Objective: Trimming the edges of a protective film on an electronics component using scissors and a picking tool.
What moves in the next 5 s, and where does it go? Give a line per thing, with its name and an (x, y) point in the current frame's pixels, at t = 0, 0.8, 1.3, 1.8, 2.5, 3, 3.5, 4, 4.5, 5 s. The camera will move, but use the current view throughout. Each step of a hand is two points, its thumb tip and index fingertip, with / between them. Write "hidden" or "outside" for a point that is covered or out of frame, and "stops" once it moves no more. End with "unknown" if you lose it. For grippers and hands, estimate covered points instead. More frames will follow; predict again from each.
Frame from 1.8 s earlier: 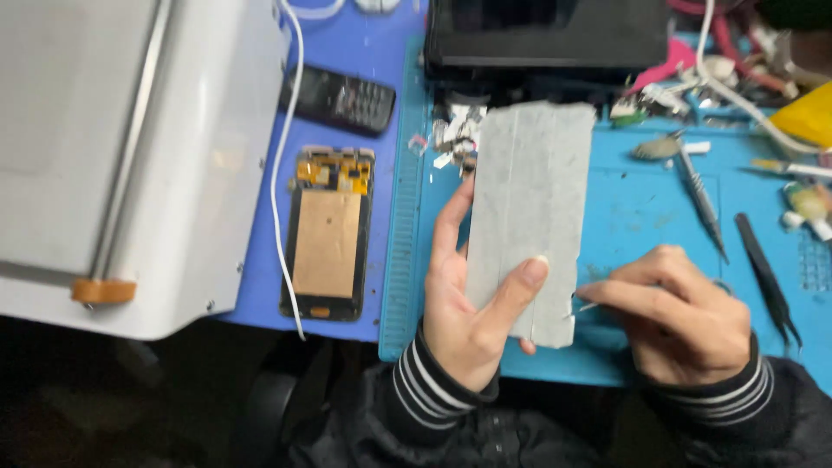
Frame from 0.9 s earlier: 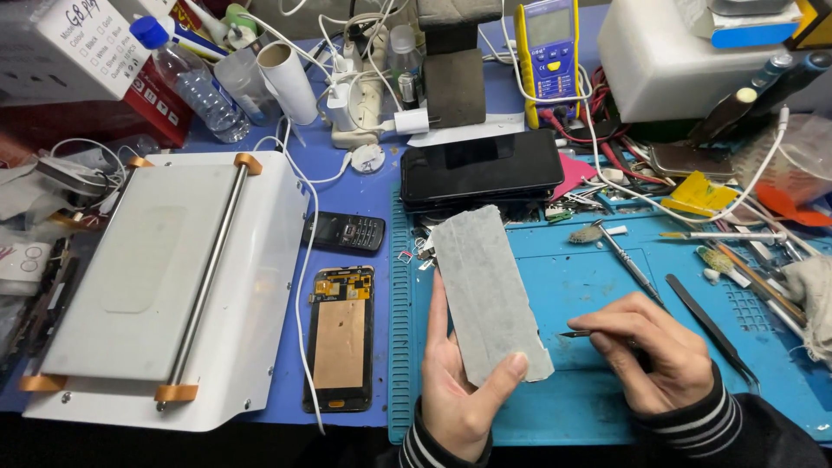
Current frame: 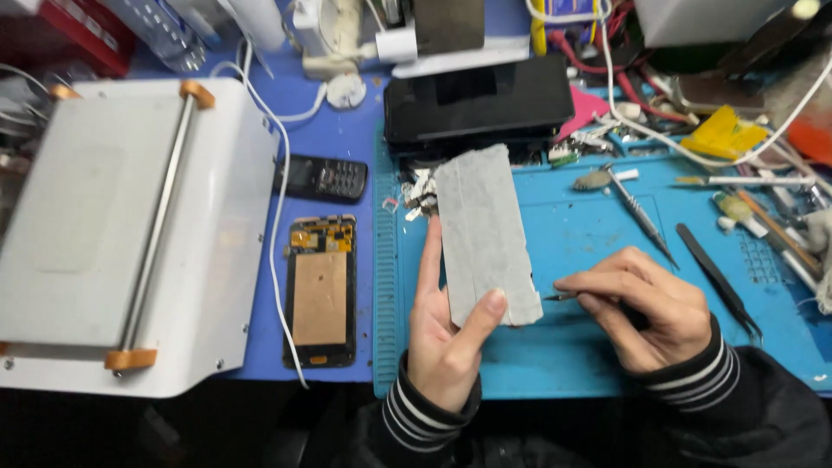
phone panel covered in white film: (486, 237) (485, 242) (513, 251) (488, 237) (496, 243) (480, 234) (482, 236) (493, 239) (479, 231) (490, 236)
thin metal picking tool: (563, 296) (565, 308) (561, 330) (580, 312) (561, 321) (583, 308) (555, 316) (549, 331) (559, 311) (555, 318)
left hand: (499, 302)/(438, 221) (495, 314)/(440, 227) (488, 307)/(468, 231) (478, 296)/(445, 224) (484, 299)/(455, 226) (474, 296)/(437, 225) (476, 296)/(439, 226) (474, 299)/(448, 229) (473, 294)/(435, 225) (479, 295)/(447, 225)
right hand: (585, 301)/(565, 286) (578, 301)/(563, 296) (582, 326)/(556, 319) (589, 294)/(575, 298) (595, 320)/(559, 305) (591, 290)/(579, 291) (588, 312)/(554, 300) (574, 333)/(547, 326) (578, 301)/(555, 295) (579, 308)/(550, 305)

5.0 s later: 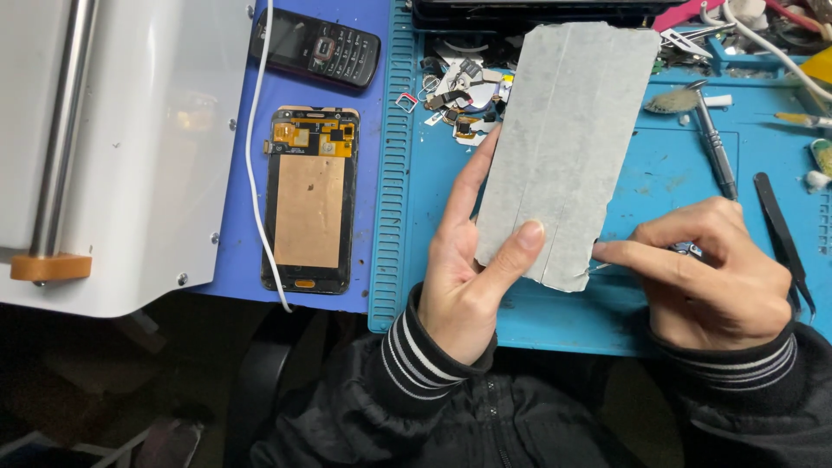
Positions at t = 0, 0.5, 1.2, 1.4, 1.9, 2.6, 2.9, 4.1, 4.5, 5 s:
phone panel covered in white film: (567, 153) (538, 133) (559, 143) (550, 145) (552, 148) (545, 140) (562, 148) (568, 145) (557, 139) (594, 136)
thin metal picking tool: (603, 265) (599, 313) (601, 259) (605, 257) (600, 263) (628, 260) (600, 269) (600, 267) (623, 292) (656, 288)
left hand: (538, 233)/(502, 131) (510, 215)/(475, 122) (537, 226)/(491, 128) (535, 225)/(489, 130) (535, 228)/(490, 132) (522, 225)/(481, 134) (538, 231)/(495, 133) (540, 226)/(500, 129) (532, 222)/(490, 128) (567, 227)/(521, 118)
right hand: (634, 257)/(604, 251) (626, 308)/(606, 307) (641, 255)/(607, 243) (659, 258)/(616, 236) (650, 270)/(608, 246) (640, 248)/(630, 246) (638, 274)/(604, 250) (640, 264)/(604, 250) (635, 278)/(625, 269) (590, 279)/(600, 275)

